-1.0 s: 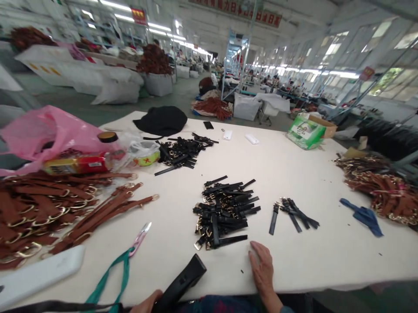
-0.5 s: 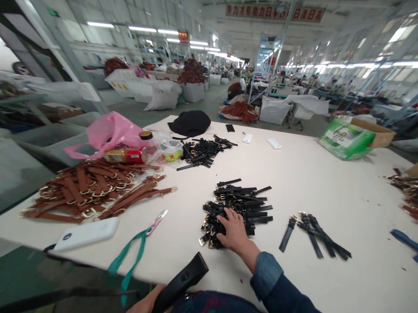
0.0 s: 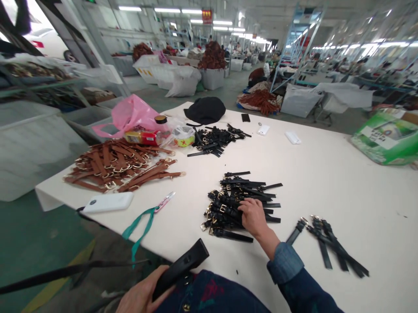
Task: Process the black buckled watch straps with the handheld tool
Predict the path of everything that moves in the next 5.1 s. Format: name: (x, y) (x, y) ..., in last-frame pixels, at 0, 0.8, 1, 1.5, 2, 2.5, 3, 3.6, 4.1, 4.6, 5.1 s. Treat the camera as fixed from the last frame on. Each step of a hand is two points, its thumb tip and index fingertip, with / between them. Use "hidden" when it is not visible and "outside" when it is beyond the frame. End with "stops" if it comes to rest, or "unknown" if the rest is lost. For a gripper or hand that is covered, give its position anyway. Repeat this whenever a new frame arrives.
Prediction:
black handheld trimmer tool: (184, 265) (190, 255) (189, 250) (186, 252) (185, 248) (192, 250) (200, 247) (201, 247) (204, 258) (211, 244) (207, 252)
black buckled watch strap: hidden hidden hidden (230, 216) (228, 227) (229, 248) (233, 249) (232, 250) (233, 252) stops
pile of black buckled straps: (236, 204) (240, 190) stops
left hand: (171, 286)/(175, 276) (179, 275)/(178, 261) (179, 270)/(177, 259) (176, 270)/(174, 258) (174, 267)/(172, 258) (181, 267)/(180, 256) (192, 263)/(188, 255) (193, 263)/(188, 252) (193, 274)/(191, 261) (205, 259)/(201, 251) (200, 269)/(195, 257)
right hand: (244, 215)/(237, 211) (223, 211)/(224, 190) (226, 211)/(222, 199) (224, 219)/(223, 215) (222, 228)/(223, 226) (220, 249)/(222, 240) (222, 248)/(224, 244) (223, 248)/(222, 244) (228, 252)/(226, 246) stops

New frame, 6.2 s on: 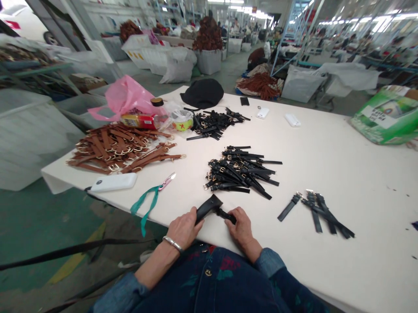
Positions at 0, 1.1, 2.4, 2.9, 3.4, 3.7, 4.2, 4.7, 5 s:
black handheld trimmer tool: (206, 209) (202, 217) (202, 216) (197, 228) (201, 218) (210, 228) (214, 226) (214, 227) (216, 223)
left hand: (203, 221)/(197, 216) (196, 232)/(191, 226) (198, 230)/(192, 228) (192, 242)/(187, 235) (197, 232)/(192, 228) (202, 243)/(201, 234) (206, 242)/(204, 232) (205, 243)/(203, 233) (209, 238)/(206, 230)
right hand: (230, 221)/(229, 217) (224, 223)/(223, 218) (222, 223)/(223, 220) (222, 223)/(224, 220) (223, 224)/(224, 221) (227, 228)/(226, 212) (229, 228)/(230, 207) stops

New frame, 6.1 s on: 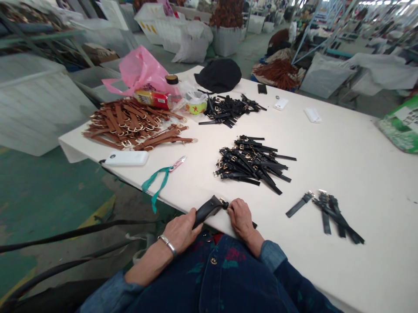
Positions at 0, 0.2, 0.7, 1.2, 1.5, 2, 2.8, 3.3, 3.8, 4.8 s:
black handheld trimmer tool: (206, 210) (205, 211) (213, 205) (207, 200) (213, 204) (223, 212) (224, 212) (212, 204) (211, 201) (208, 204)
black buckled watch strap: (235, 212) (235, 212) (238, 214) (239, 213) (238, 213) (243, 215) (243, 216) (243, 215) (240, 211) (293, 202)
left hand: (201, 224)/(196, 218) (199, 225)/(194, 217) (208, 220)/(202, 213) (205, 214)/(198, 209) (210, 218)/(203, 212) (216, 225)/(212, 216) (219, 224)/(215, 217) (207, 216)/(201, 211) (206, 212)/(200, 208) (199, 216)/(196, 206)
right hand: (230, 208)/(230, 211) (236, 206)/(234, 208) (234, 215)/(234, 210) (234, 214)/(234, 210) (234, 214)/(234, 210) (238, 218)/(240, 213) (237, 217)/(240, 215) (238, 218)/(241, 215) (231, 212)/(233, 208) (286, 203)/(289, 197)

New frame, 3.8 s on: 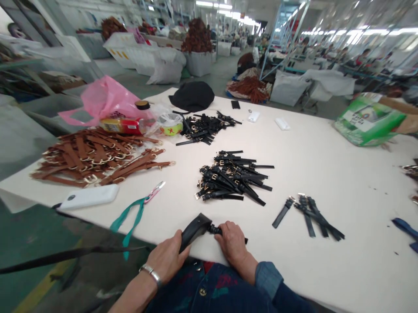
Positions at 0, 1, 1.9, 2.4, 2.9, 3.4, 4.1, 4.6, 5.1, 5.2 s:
black handheld trimmer tool: (194, 230) (191, 233) (194, 237) (193, 233) (185, 230) (198, 232) (203, 225) stops
black buckled watch strap: (226, 234) (276, 213) (300, 220) stops
black buckled watch strap: (223, 197) (223, 197) (224, 196) (235, 224) (224, 229) (228, 233) stops
left hand: (189, 244)/(183, 240) (182, 250)/(178, 238) (184, 252)/(182, 240) (184, 250)/(181, 241) (177, 249)/(172, 241) (192, 248)/(188, 242) (198, 240)/(192, 236) stops
right hand: (218, 236)/(220, 231) (271, 214)/(273, 207) (248, 196)/(245, 188) (228, 222)/(226, 215) (216, 229)/(216, 223) (221, 232)/(221, 229) (218, 232)/(220, 226) (221, 233)/(219, 227) stops

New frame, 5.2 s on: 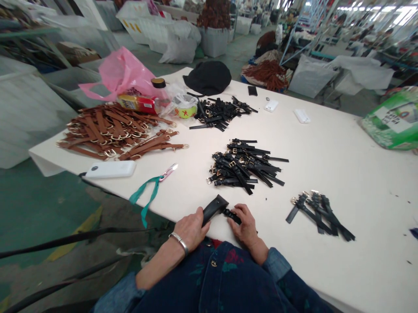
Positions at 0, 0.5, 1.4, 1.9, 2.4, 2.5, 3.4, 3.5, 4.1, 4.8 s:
black handheld trimmer tool: (212, 209) (209, 219) (212, 215) (218, 209) (209, 217) (211, 220) (212, 217) (214, 213) (208, 222) (222, 220)
black buckled watch strap: (238, 220) (239, 219) (238, 219) (238, 219) (238, 218) (237, 218) (238, 218) (238, 218) (237, 217) (244, 212)
left hand: (209, 222)/(202, 217) (205, 235)/(199, 228) (209, 229)/(204, 223) (213, 222)/(208, 216) (204, 232)/(199, 226) (206, 234)/(201, 228) (207, 231)/(201, 226) (211, 227)/(205, 222) (201, 237)/(198, 228) (209, 234)/(211, 226)
right hand: (232, 219)/(231, 213) (231, 217)/(231, 219) (233, 207)/(233, 210) (233, 217)/(233, 212) (234, 220)/(233, 215) (234, 219)/(233, 215) (234, 219)/(233, 214) (234, 219)/(233, 214) (234, 218)/(231, 215) (239, 216)/(235, 211)

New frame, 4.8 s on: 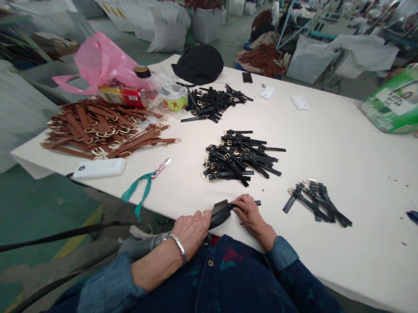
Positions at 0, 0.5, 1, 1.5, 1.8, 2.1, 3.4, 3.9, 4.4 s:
black handheld trimmer tool: (217, 215) (217, 214) (214, 216) (216, 215) (216, 215) (216, 217) (219, 214) (203, 214) (213, 211)
left hand: (204, 229)/(206, 221) (206, 230)/(206, 222) (205, 231)/(204, 222) (204, 229)/(204, 220) (205, 230)/(205, 223) (205, 232)/(206, 223) (208, 228)/(207, 221) (193, 228)/(190, 222) (204, 224)/(203, 218)

